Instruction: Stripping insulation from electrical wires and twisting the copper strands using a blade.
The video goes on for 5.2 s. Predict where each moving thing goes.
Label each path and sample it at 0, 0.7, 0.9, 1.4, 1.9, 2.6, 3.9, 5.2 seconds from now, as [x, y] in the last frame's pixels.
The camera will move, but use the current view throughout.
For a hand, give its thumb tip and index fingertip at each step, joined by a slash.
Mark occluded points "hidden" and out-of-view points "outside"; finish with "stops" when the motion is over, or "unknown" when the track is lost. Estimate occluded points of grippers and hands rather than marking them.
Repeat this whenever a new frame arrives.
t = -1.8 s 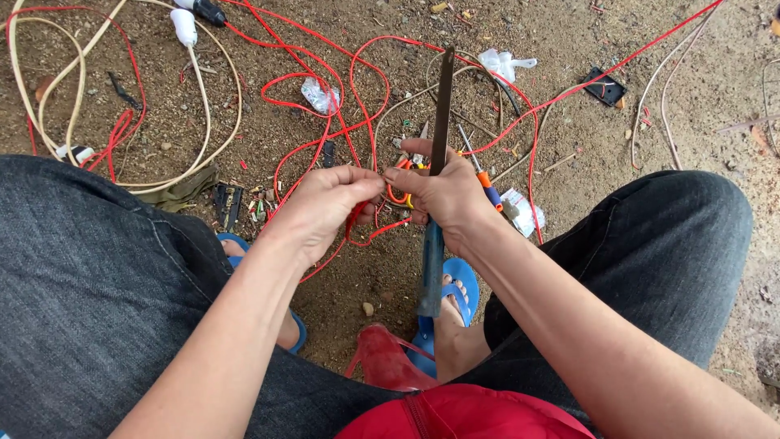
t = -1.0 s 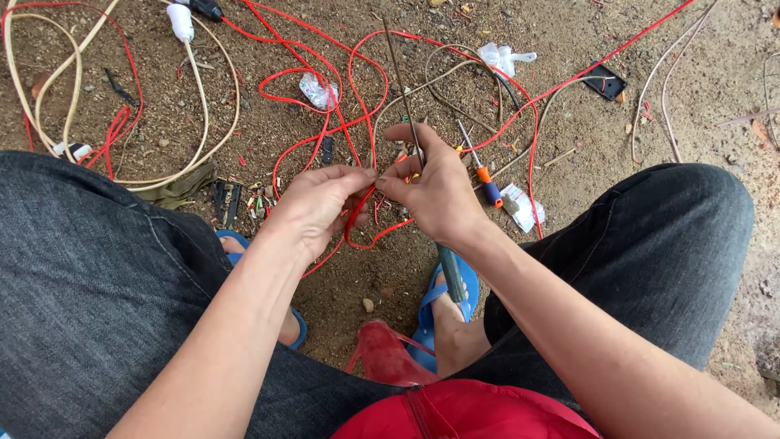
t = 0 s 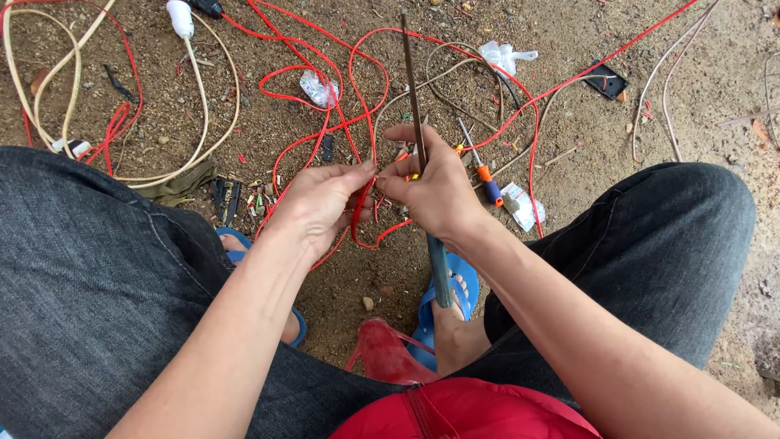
blade with blue handle: [423, 165] [436, 144] [436, 144] [441, 149] [443, 156] [433, 149] [471, 134] [439, 144]
red electrical wire: [363, 195] [361, 180] [358, 185] [365, 177] [359, 175] [370, 153] [347, 179] [375, 149]
left hand: [372, 163]/[369, 178] [374, 141]/[374, 151] [374, 156]/[379, 152] [371, 149]/[377, 140] [369, 144]/[371, 136] [378, 157]/[380, 155] [355, 143]/[359, 142] [377, 152]/[372, 150]
right hand: [382, 187]/[385, 135] [391, 160]/[402, 102] [392, 157]/[408, 91] [396, 145]/[420, 98] [400, 146]/[421, 103] [399, 160]/[419, 95] [440, 151]/[446, 84] [392, 142]/[409, 112]

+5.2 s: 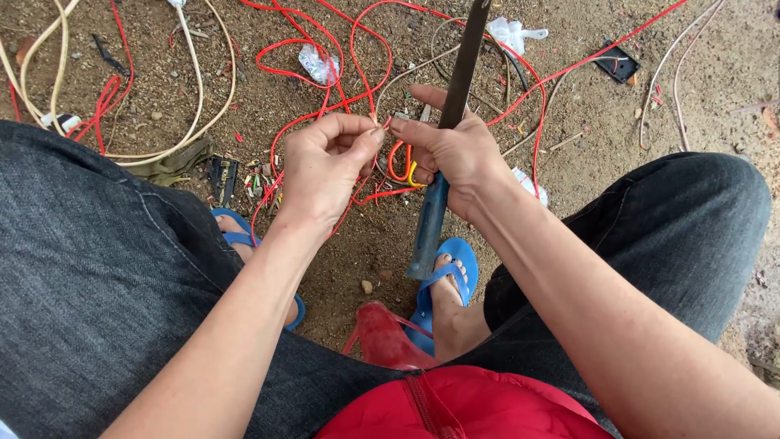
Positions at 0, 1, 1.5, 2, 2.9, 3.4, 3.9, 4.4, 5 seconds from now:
blade with blue handle: [447, 128] [446, 125] [436, 125] [465, 225] [433, 156] [430, 138] [430, 134] [428, 134] [423, 138]
red electrical wire: [380, 132] [355, 145] [353, 148] [368, 142] [371, 133] [373, 129] [374, 130] [362, 167] [366, 168]
left hand: [383, 135]/[377, 132] [374, 143]/[377, 134] [368, 150]/[372, 137] [373, 150]/[374, 146] [369, 129]/[369, 123] [370, 126]/[371, 123] [375, 130]/[375, 123] [368, 141]/[372, 135] [365, 145]/[371, 146]
right hand: [398, 125]/[417, 94] [396, 135]/[406, 89] [398, 143]/[404, 49] [404, 142]/[408, 60] [392, 125]/[384, 117] [384, 117]/[385, 117] [386, 121]/[388, 124] [388, 138]/[390, 139] [382, 141]/[384, 142]

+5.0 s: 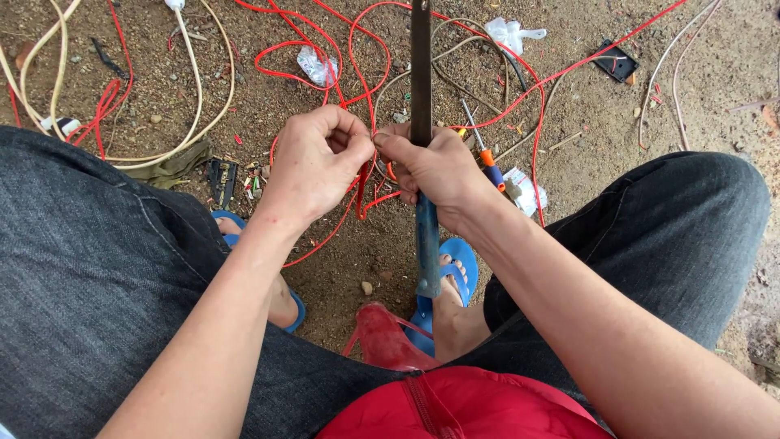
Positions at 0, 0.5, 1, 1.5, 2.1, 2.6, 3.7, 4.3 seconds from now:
blade with blue handle: [422, 139] [421, 137] [424, 137] [429, 134] [439, 134] [438, 148] [395, 179] [403, 191]
red electrical wire: [364, 168] [364, 169] [368, 167] [363, 163] [376, 159] [368, 126] stops
left hand: [364, 146]/[369, 147] [363, 139]/[368, 141] [372, 139]/[375, 140] [366, 135]/[370, 133] [380, 139]/[386, 124] [360, 137]/[366, 124] [346, 134]/[350, 125] [352, 141]/[357, 130]
right hand: [380, 142]/[382, 143] [379, 130]/[381, 138] [380, 129]/[385, 137] [380, 123]/[382, 121] [404, 105]/[402, 112] [465, 63]/[385, 117] [377, 133]/[369, 101] [373, 131]/[368, 108]

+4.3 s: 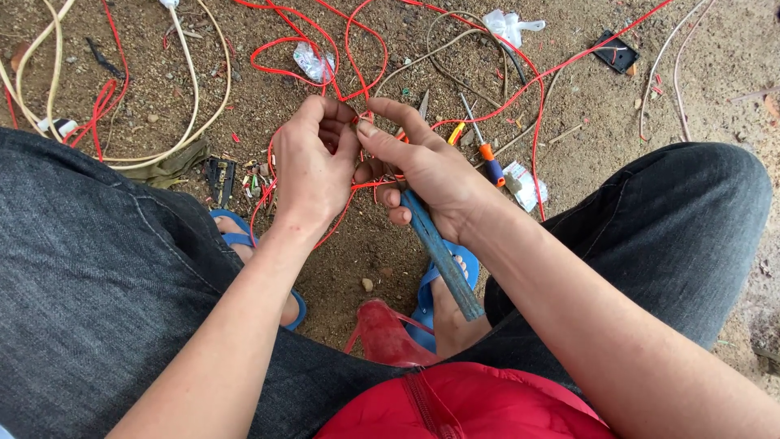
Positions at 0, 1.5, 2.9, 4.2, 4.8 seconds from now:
blade with blue handle: [400, 185] [410, 174] [398, 184] [400, 184] [430, 181]
red electrical wire: [358, 121] [354, 118] [342, 157] stops
left hand: [348, 136]/[353, 125] [345, 125]/[347, 117] [343, 118]/[349, 127] [348, 118]/[354, 131] [348, 125]/[353, 131]
right hand: [368, 125]/[364, 102] [372, 102]/[365, 102] [357, 132]/[358, 117] [362, 137]/[362, 120] [386, 110]/[388, 100]

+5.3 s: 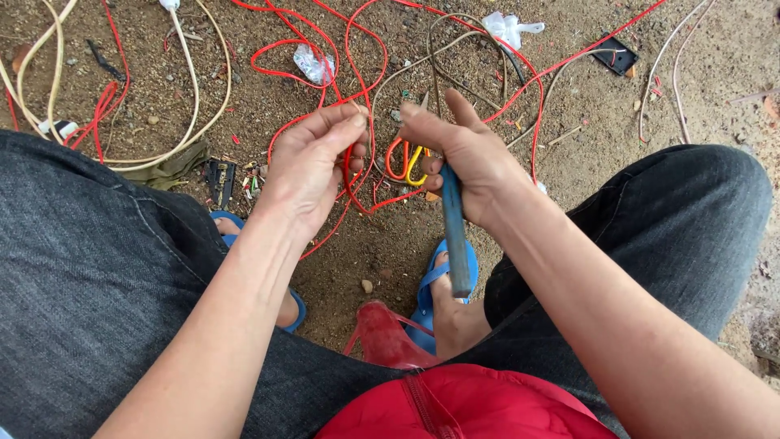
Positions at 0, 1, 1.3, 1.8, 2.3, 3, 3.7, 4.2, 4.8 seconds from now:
blade with blue handle: [446, 168] [432, 164] [427, 138] [419, 141] [427, 195] [395, 157] [388, 151] [392, 152] [388, 161]
red electrical wire: [349, 156] [354, 165] [356, 166] [367, 159] [375, 162] [354, 188] [356, 189] [354, 189] [362, 183]
left hand: [363, 121]/[364, 111] [369, 128]/[371, 126] [373, 132]/[378, 140] [372, 141]/[377, 150] [378, 160]/[383, 161] [373, 166]/[369, 172] [365, 171]/[365, 180] [374, 165]/[369, 175] [360, 178]/[362, 182]
right hand: [410, 108]/[452, 98] [390, 124]/[413, 93] [388, 138]/[407, 80] [386, 149]/[400, 93] [388, 163]/[395, 155] [386, 179]/[384, 118] [375, 179]/[379, 111] [383, 176]/[381, 113] [382, 184]/[377, 123]

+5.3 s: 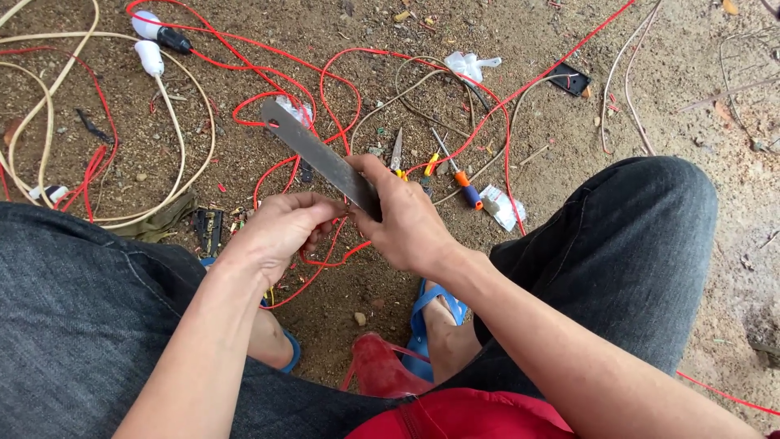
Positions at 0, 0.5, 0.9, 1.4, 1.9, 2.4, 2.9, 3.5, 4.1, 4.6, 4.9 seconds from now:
blade with blue handle: [363, 198] [365, 196] [364, 201] [364, 200] [408, 161] [386, 190] [369, 211] stops
red electrical wire: [339, 222] [336, 222] [340, 219] [333, 216] [349, 184] [327, 175] [330, 176] stops
left hand: [336, 211]/[342, 215] [338, 213]/[343, 213] [339, 210]/[344, 210] [334, 197]/[343, 204] [351, 192]/[353, 180] [326, 167]/[322, 156] [323, 166]/[320, 156] [324, 167]/[320, 159] stops
right hand: [357, 217]/[347, 161] [357, 217]/[349, 163] [354, 224]/[345, 169] [356, 219]/[346, 170] [374, 166]/[382, 116] [369, 120]/[339, 139] [347, 152]/[327, 163] [343, 155]/[323, 160] [340, 151]/[326, 161] [343, 149]/[337, 174] [343, 153]/[339, 169]

